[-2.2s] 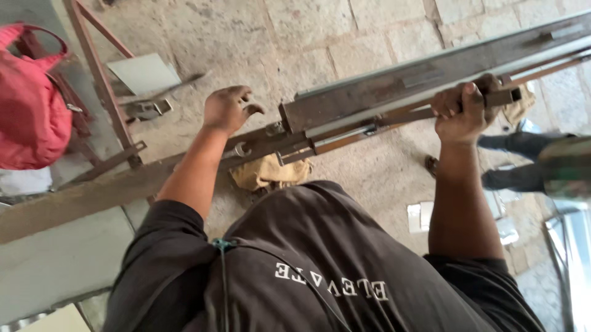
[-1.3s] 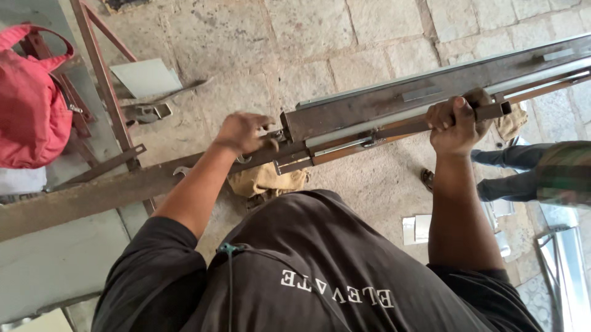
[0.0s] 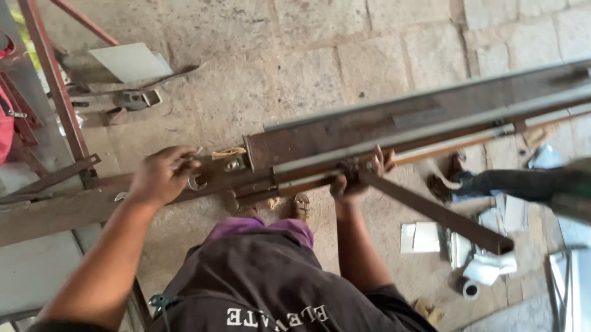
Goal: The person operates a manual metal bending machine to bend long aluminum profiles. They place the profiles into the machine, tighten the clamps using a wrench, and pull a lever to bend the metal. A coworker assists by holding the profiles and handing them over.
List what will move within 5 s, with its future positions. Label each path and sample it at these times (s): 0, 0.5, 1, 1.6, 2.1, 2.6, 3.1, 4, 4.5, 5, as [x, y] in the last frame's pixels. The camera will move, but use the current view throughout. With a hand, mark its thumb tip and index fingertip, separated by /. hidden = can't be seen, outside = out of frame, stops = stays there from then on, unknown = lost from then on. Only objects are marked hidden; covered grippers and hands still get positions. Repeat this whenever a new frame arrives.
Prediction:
silver open-ended wrench: [159, 190] [159, 190] [159, 190] [159, 190] [159, 190] [159, 190] [159, 190] [194, 201] [214, 205] [216, 142]
long rusty bending bar with lever handles: [508, 126] [497, 116] [492, 142] [498, 175] [513, 176] [528, 172] [506, 178] [524, 168] [523, 170] [524, 158]
clamp bolt with nut: [235, 163] [235, 163] [229, 170] [251, 178] [237, 180] [242, 171] [242, 173] [238, 174] [237, 172] [237, 167]
left hand: [194, 163]/[194, 151] [234, 196]/[217, 169] [234, 178]/[221, 167] [193, 196]/[178, 178] [235, 185]/[236, 181] [241, 184]/[243, 165] [235, 186]/[237, 166] [177, 207]/[170, 200] [197, 219]/[197, 210] [204, 117]/[203, 107]
right hand: [341, 178]/[372, 157] [337, 158]/[354, 146] [340, 162]/[363, 152] [359, 173]/[379, 161] [346, 172]/[367, 159] [352, 174]/[375, 160] [345, 173]/[364, 159] [346, 172]/[365, 159] [344, 171]/[362, 157] [341, 167]/[359, 155]

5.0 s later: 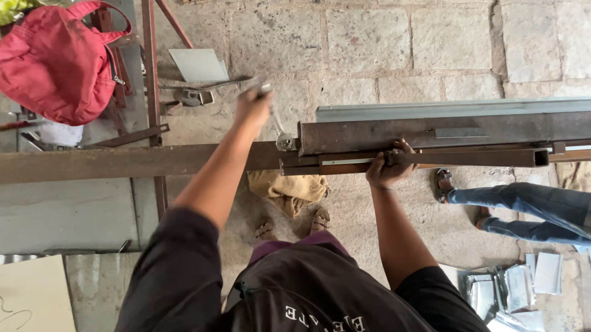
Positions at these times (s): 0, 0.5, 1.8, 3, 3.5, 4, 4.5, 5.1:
silver open-ended wrench: [275, 118] [248, 139] [298, 121] [250, 162] [266, 121] [248, 111] [252, 168] [248, 155]
long rusty bending bar with lever handles: [557, 152] [556, 160] [553, 158] [551, 165] [547, 148] [546, 166] [552, 169] [550, 160]
left hand: [272, 95]/[271, 87] [232, 122]/[228, 122] [305, 96]/[311, 94] [229, 165]/[232, 162] [263, 94]/[266, 102] [233, 87]/[240, 88] [239, 169]/[244, 164] [234, 150]/[239, 148]

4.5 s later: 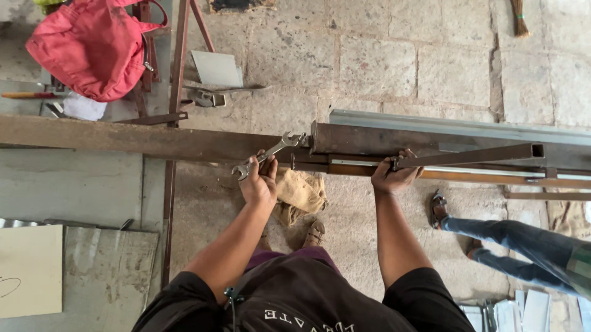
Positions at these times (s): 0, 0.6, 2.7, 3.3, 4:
silver open-ended wrench: [266, 155] [265, 140] [223, 160] stops
long rusty bending bar with lever handles: [547, 176] [544, 167] outside [571, 207] [535, 192]
clamp bolt with nut: [297, 140] [300, 139] [302, 157] stops
left hand: [252, 158]/[256, 154] [250, 138]/[255, 138] [466, 146]/[467, 119] [450, 242]/[448, 230] [369, 253]/[368, 249]

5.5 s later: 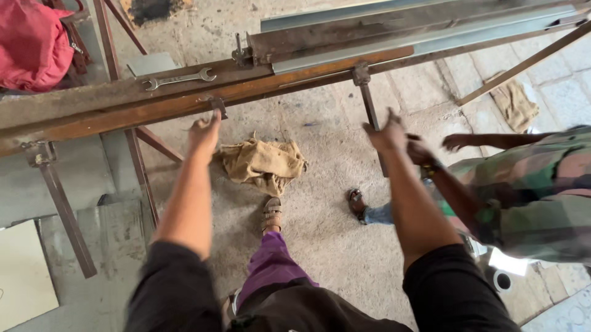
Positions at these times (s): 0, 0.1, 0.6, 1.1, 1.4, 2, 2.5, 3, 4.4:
silver open-ended wrench: [179, 79] [179, 79] [179, 79] [179, 79] [179, 79] [179, 79] [179, 79] [166, 95] [195, 108]
long rusty bending bar with lever handles: [211, 101] [209, 98] [112, 143] [63, 176] outside outside outside stops
clamp bolt with nut: [241, 55] [241, 55] [241, 55] [241, 55] [241, 55] [241, 55] [241, 55] [241, 55] [220, 105]
left hand: [221, 117]/[211, 126] [217, 102]/[219, 113] [119, 142]/[124, 146] [52, 177]/[66, 188] outside [128, 141]/[99, 145] [182, 139]/[166, 125] [168, 96]/[166, 93] [190, 123]/[200, 117]
right hand: [360, 127]/[383, 115] [370, 135]/[386, 128] [313, 180]/[311, 174] [256, 233]/[254, 223] [195, 239]/[196, 243] [142, 147]/[147, 168] [323, 148]/[318, 152] [315, 158]/[315, 161] [325, 136]/[324, 138]

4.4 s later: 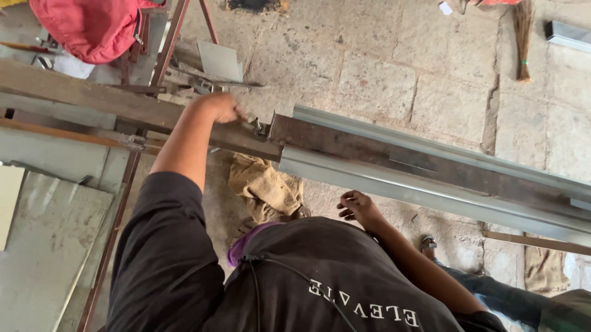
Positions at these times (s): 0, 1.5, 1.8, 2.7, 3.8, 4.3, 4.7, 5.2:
silver open-ended wrench: [238, 116] [277, 155] [279, 116] [275, 105] [304, 129] [269, 103] [272, 147] [305, 131]
clamp bolt with nut: [260, 127] [258, 141] [261, 138] [264, 126] [267, 130] [264, 128] [257, 124] [257, 124]
left hand: [232, 120]/[244, 119] [281, 145]/[281, 149] [265, 145]/[266, 142] [187, 96]/[189, 95] [253, 127]/[260, 116] [226, 106]/[231, 96] [216, 98]/[221, 90] [248, 120]/[246, 107]
right hand: [343, 199]/[341, 199] [285, 169]/[288, 155] [286, 95]/[296, 90] [268, 73]/[283, 68] [357, 115]/[341, 124] [268, 68]/[271, 71] [259, 148]/[264, 135] [318, 114]/[323, 114]

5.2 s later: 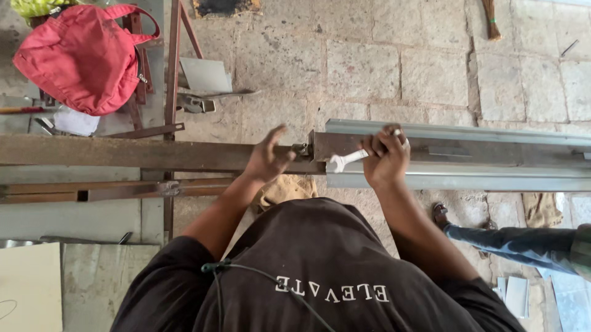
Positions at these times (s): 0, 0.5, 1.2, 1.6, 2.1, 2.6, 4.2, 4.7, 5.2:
silver open-ended wrench: [364, 153] [254, 147] [239, 157] [240, 156] [247, 159] [241, 165] stops
clamp bolt with nut: [302, 149] [302, 149] [302, 149] [302, 149] [302, 149] [308, 158] [312, 161] stops
left hand: [292, 150]/[285, 136] [265, 200]/[262, 199] [238, 215]/[236, 216] [249, 204]/[246, 202] [242, 208]/[241, 206] [289, 164]/[289, 153] [292, 150]/[296, 152] [262, 124]/[267, 118] [250, 128]/[258, 116]
right hand: [380, 136]/[387, 136] [225, 153]/[209, 128] [218, 164]/[205, 141] [211, 162]/[203, 142] [220, 166]/[210, 140] [309, 195]/[305, 186] [368, 199]/[365, 196] [373, 191]/[371, 189] [385, 192]/[383, 189]

